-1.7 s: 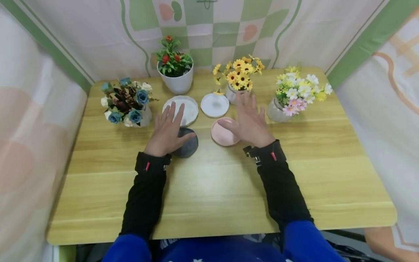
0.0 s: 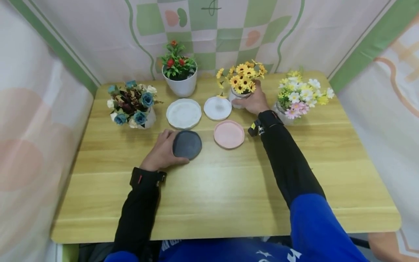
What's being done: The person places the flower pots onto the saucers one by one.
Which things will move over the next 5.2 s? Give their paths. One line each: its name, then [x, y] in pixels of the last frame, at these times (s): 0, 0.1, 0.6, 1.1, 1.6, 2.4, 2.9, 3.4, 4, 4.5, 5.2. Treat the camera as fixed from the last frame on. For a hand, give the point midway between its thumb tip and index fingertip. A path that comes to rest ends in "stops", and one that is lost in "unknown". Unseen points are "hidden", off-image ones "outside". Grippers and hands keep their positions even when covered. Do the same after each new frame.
pot of yellow sunflowers: [242, 85] [242, 85] [243, 88] [244, 92] [245, 95] [247, 100] [247, 104] [249, 109] [253, 112] [253, 112] [245, 110]
left hand: [194, 145] [194, 145] [193, 146] [194, 145] [194, 145] [194, 145] [195, 145] [195, 145] [198, 142] stops

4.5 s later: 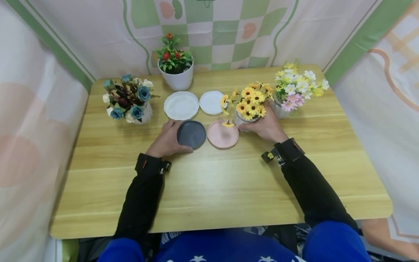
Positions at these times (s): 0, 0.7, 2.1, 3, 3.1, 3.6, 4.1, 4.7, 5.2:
pot of yellow sunflowers: [249, 106] [243, 104] [190, 116] [186, 122] [186, 122] [187, 123] [187, 123] [189, 122] [198, 121]
dark grey saucer: [191, 135] [191, 135] [189, 141] [185, 143] [185, 143] [185, 143] hidden hidden hidden
left hand: [198, 135] [196, 136] [196, 131] [194, 135] [194, 135] [195, 133] [192, 130] [201, 134] [209, 134]
right hand: [257, 111] [249, 108] [200, 120] [196, 126] [196, 126] [195, 127] [195, 128] [197, 128] [205, 127]

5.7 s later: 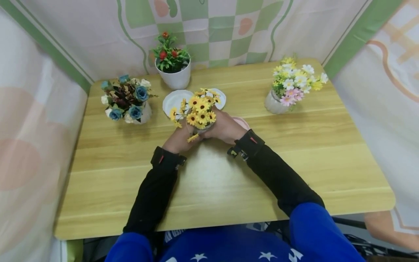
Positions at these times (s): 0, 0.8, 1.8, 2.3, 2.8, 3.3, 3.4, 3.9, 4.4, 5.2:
pot of yellow sunflowers: [200, 116] [205, 113] [206, 106] [202, 103] [196, 101] [192, 97] [192, 97] [193, 93] [199, 89] [203, 82]
dark grey saucer: hidden hidden hidden hidden hidden hidden hidden [200, 117] [205, 112] [208, 105]
large white saucer: [179, 104] [179, 104] [178, 105] [175, 104] [170, 104] [166, 102] stops
small white saucer: [215, 99] [215, 99] [215, 99] [215, 99] [215, 99] [215, 99] [215, 99] [222, 89] [226, 88] [232, 86]
left hand: [212, 129] [216, 124] [217, 120] [214, 119] [209, 117] [205, 114] [205, 113] [206, 107] [211, 103] [215, 97]
right hand: [207, 123] [211, 123] [213, 116] [210, 114] [206, 110] [203, 107] [203, 107] [205, 102] [211, 97] [214, 91]

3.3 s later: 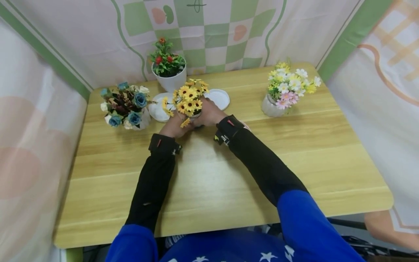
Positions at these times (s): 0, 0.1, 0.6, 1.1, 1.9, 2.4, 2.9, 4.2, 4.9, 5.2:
pot of yellow sunflowers: [190, 102] [190, 102] [191, 98] [196, 94] [200, 87] stops
dark grey saucer: hidden hidden [198, 121] [203, 116] [206, 109] [205, 106] stops
small white saucer: [217, 100] [217, 100] [218, 96] [222, 94] [228, 91] stops
left hand: [203, 118] [203, 117] [204, 111] [208, 107] [212, 101] [212, 98] [210, 100] [179, 105] [225, 130] [241, 138]
right hand: [201, 111] [201, 111] [203, 106] [208, 101] [211, 95] [212, 91] [213, 91] [226, 108] [271, 120] [284, 112]

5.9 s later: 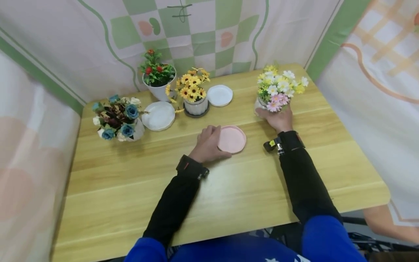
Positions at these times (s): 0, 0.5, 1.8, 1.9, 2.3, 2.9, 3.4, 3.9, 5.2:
pot of white, yellow and pink daisies: [276, 93] [276, 93] [273, 93] [272, 93] [270, 94] [262, 96] [254, 98] [245, 102] [230, 107]
pink saucer: [232, 139] [228, 140] [201, 140] stops
left hand: [235, 140] [231, 141] [206, 143] stops
right hand: [275, 100] [277, 101] [274, 98] [272, 99] [271, 99] [262, 103] [255, 105] [247, 108] [231, 115]

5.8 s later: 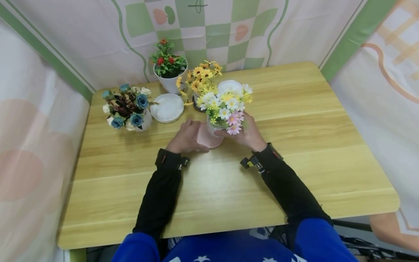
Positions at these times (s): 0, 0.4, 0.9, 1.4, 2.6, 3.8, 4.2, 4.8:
pot of white, yellow and pink daisies: [224, 111] [213, 118] [210, 122] [210, 123] [210, 122] [206, 106] [205, 101] [205, 95]
pink saucer: [209, 136] [210, 142] [208, 143] [208, 145] hidden hidden hidden hidden
left hand: [216, 138] [214, 145] [218, 131] [219, 132] [219, 135] [215, 122] [215, 117] [213, 111]
right hand: [229, 120] [224, 126] [220, 127] [219, 126] [217, 133] [215, 119] [214, 115] [214, 108]

